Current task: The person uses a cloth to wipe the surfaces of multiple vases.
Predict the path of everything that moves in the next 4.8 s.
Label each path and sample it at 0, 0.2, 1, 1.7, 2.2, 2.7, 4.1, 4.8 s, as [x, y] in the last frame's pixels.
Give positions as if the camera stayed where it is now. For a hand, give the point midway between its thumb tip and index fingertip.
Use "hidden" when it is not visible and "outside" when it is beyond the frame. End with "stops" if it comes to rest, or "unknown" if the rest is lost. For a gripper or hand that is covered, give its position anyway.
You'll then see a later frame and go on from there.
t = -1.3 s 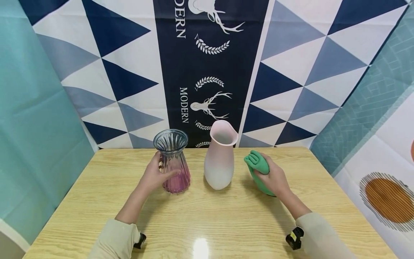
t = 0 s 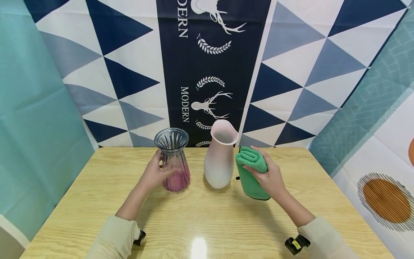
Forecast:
green folded cloth: [253, 174] [249, 175] [225, 177] [204, 176] [197, 173] [193, 170] [191, 183] [195, 195]
left hand: [180, 157] [181, 158] [175, 148] stops
right hand: [255, 158] [252, 159] [228, 162] [206, 159] [201, 156] [197, 153] [193, 165] [195, 176]

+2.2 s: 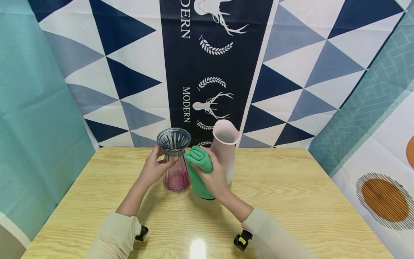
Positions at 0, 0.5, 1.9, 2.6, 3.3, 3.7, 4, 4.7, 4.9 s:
green folded cloth: [199, 173] [195, 170] [193, 183] [196, 194] [191, 170] [190, 170] [190, 173] [193, 183] [193, 183]
right hand: [203, 156] [199, 153] [195, 165] [197, 176] [196, 155] [194, 155] [195, 159] [196, 167] [193, 166]

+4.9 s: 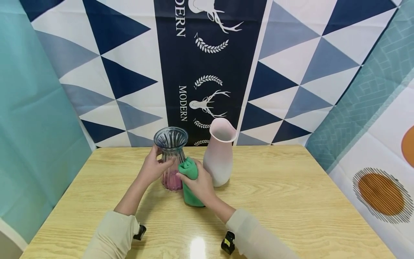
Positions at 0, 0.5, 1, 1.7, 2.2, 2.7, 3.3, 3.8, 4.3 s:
green folded cloth: [190, 182] [190, 174] [189, 173] [193, 187] [192, 179] [190, 175] [193, 185] [196, 191] [195, 184]
right hand: [190, 165] [193, 157] [191, 156] [193, 168] [195, 161] [193, 157] [193, 166] [195, 173] [195, 165]

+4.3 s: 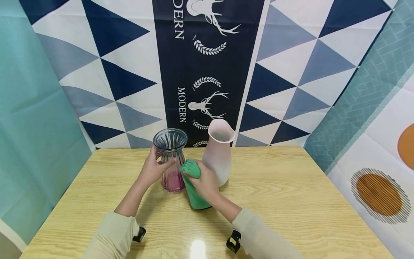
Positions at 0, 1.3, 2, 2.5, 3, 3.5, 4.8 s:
green folded cloth: [193, 185] [191, 177] [194, 189] [194, 181] [191, 174] [192, 180] [193, 178]
right hand: [193, 166] [191, 160] [193, 172] [194, 163] [191, 157] [193, 164] [194, 160]

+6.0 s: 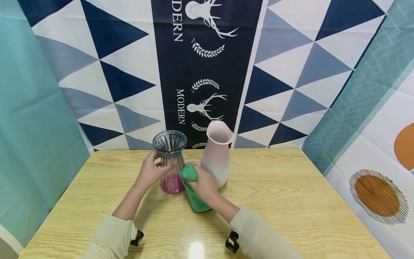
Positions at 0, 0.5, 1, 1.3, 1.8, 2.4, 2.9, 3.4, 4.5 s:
green folded cloth: [193, 189] [195, 196] [194, 186] [191, 177] [188, 173] [188, 176] [192, 184] [193, 191] [192, 180]
right hand: [192, 171] [194, 179] [194, 169] [193, 159] [190, 156] [190, 160] [192, 167] [194, 174] [195, 162]

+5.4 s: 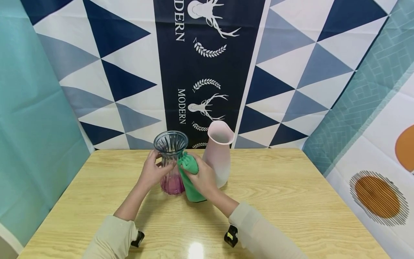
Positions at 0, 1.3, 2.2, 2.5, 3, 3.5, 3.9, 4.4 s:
green folded cloth: [190, 177] [197, 197] [192, 175] [190, 173] [191, 178] [193, 186] [195, 192] [195, 192]
right hand: [191, 161] [196, 179] [195, 157] [191, 156] [191, 162] [193, 169] [194, 174] [195, 174]

